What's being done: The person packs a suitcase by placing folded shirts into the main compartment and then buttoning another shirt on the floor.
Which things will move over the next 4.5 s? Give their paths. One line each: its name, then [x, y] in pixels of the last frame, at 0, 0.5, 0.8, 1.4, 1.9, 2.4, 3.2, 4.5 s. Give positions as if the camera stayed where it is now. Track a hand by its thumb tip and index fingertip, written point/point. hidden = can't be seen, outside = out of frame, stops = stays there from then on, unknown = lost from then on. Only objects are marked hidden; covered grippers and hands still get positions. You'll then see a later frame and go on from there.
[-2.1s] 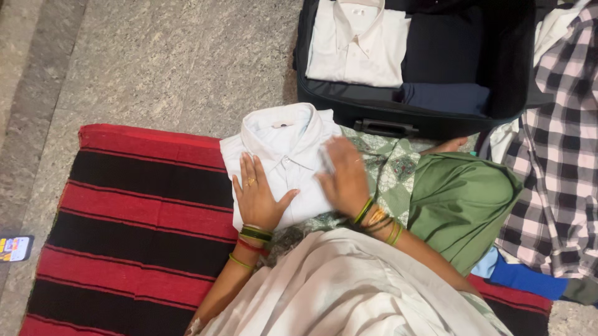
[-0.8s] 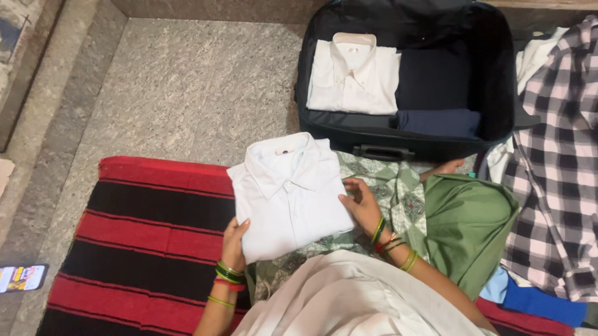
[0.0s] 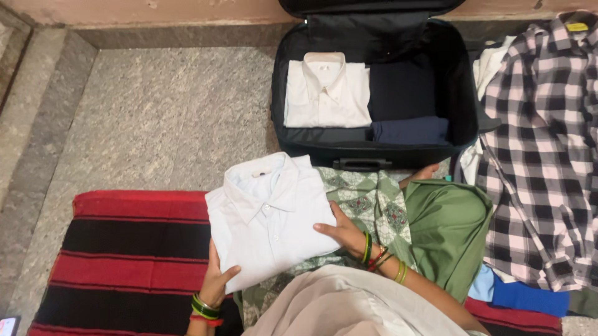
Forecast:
folded pale blue shirt: [271, 222] [268, 226] [268, 222] [332, 81] [325, 116] [322, 114] [321, 119] [328, 109]
left hand: [242, 268]/[217, 232] [228, 256]/[227, 239] [232, 254]/[213, 225] [281, 104]/[273, 68] [300, 122]/[294, 123] [292, 117]/[288, 102] [290, 118]/[287, 107] [369, 165]/[373, 141]
right hand: [314, 227]/[317, 202] [309, 227]/[310, 189] [312, 232]/[311, 191] [371, 106]/[381, 69] [361, 141]/[355, 111] [359, 137]/[356, 117] [334, 157]/[317, 147] [493, 179]/[493, 174]

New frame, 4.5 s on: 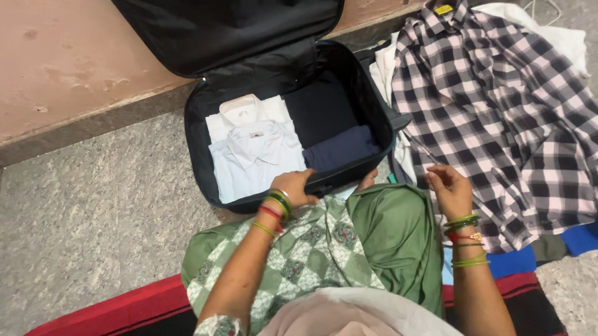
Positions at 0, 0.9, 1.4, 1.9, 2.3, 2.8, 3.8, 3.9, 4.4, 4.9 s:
pink and black plaid shirt: [495, 126] [495, 126] [512, 126] [512, 129] [526, 144] [539, 159] [564, 197] [525, 220] [456, 250] [454, 241]
left hand: [314, 202]/[311, 177] [315, 190]/[307, 174] [315, 189]/[306, 177] [315, 190]/[305, 179] [314, 187]/[305, 174] [314, 187]/[305, 173] [411, 250]/[405, 200] [421, 274]/[414, 221] [364, 308]/[363, 262] [374, 318]/[376, 277]
right hand: [429, 175]/[428, 169] [461, 160]/[459, 161] [439, 159]/[444, 153] [458, 124]/[462, 119] [466, 209]/[471, 198] [457, 136]/[482, 104] [487, 224]/[478, 210] [432, 251]/[424, 236] [361, 309]/[356, 297] [438, 269]/[438, 245]

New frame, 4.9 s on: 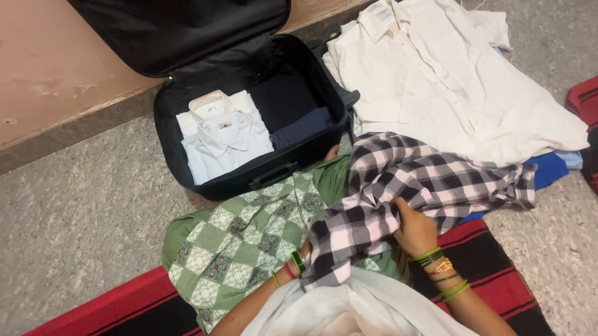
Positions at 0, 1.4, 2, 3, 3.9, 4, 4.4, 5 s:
pink and black plaid shirt: [402, 191] [265, 271] [266, 135] [264, 171] [257, 175] [257, 174] [254, 167] [258, 174]
left hand: [335, 265]/[335, 230] outside/[137, 310] [112, 86]/[49, 59] [150, 277]/[155, 285] [138, 292]/[144, 293] [125, 295]/[130, 291] [161, 261]/[140, 243] [144, 268]/[118, 260]
right hand: [395, 223]/[391, 200] [319, 197]/[317, 174] outside [401, 186]/[399, 171] [297, 235]/[292, 224] [298, 237]/[291, 226] [270, 247]/[259, 230] [272, 225]/[268, 219]

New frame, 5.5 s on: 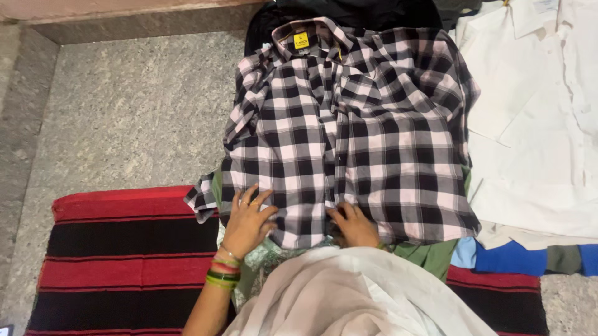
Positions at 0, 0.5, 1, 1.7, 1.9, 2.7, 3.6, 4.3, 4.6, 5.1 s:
pink and black plaid shirt: [338, 138] [347, 127] [345, 132] [338, 155] [338, 153] [337, 150] [337, 152] [336, 147] stops
left hand: [275, 227]/[276, 209] [223, 195]/[214, 181] [232, 201]/[230, 192] [227, 244]/[224, 232] [277, 276]/[279, 254] [302, 224]/[304, 221] [321, 203]/[321, 203] [330, 205]/[328, 202] [328, 204]/[323, 202] [332, 205]/[331, 201]
right hand: [338, 240]/[330, 213] [421, 209]/[413, 174] [473, 209]/[462, 194] [449, 254]/[449, 239] [372, 247]/[374, 221] [360, 224]/[355, 209] [342, 208]/[345, 206] [341, 205]/[342, 194] stops

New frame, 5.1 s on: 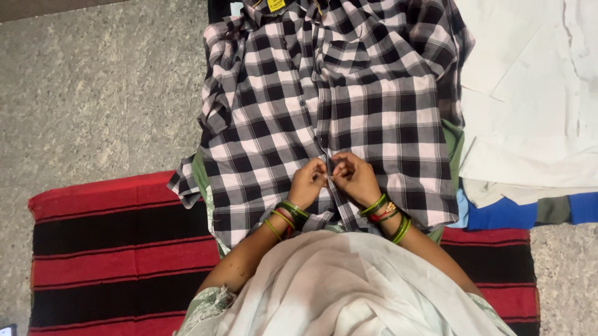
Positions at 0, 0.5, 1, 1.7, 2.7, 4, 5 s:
left hand: [325, 174]/[325, 171] [323, 173]/[322, 172] [326, 173]/[322, 171] [324, 176]/[318, 156] [324, 174]/[317, 160] [317, 142]/[315, 133] [322, 139]/[321, 137]
right hand: [333, 176]/[332, 161] [332, 174]/[332, 165] [335, 173]/[336, 165] [331, 175]/[334, 170] [330, 172]/[335, 165] [336, 140]/[345, 121] [335, 141]/[335, 119]

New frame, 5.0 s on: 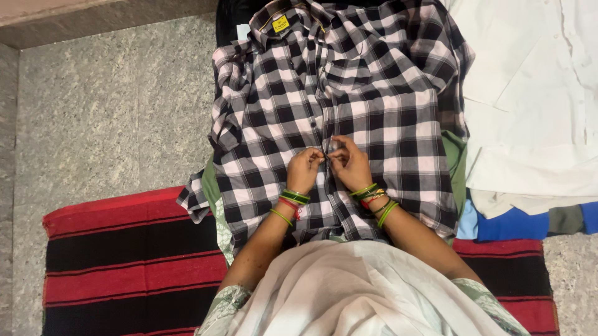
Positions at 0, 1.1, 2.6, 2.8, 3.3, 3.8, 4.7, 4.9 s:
pink and black plaid shirt: [329, 126] [326, 122] [332, 133] [337, 89] [332, 161] [324, 152] [324, 136] [323, 135]
left hand: [322, 158]/[320, 155] [320, 160]/[318, 153] [171, 186]/[171, 175] [62, 162]/[29, 152] [204, 293]/[213, 263] [287, 167]/[284, 138] [314, 150]/[310, 145] [313, 149]/[311, 145]
right hand: [334, 159]/[334, 137] [329, 158]/[330, 144] [504, 157]/[502, 149] [524, 155]/[523, 145] [502, 265]/[499, 247] [355, 176]/[353, 156] [325, 148]/[320, 140] [328, 146]/[325, 140]

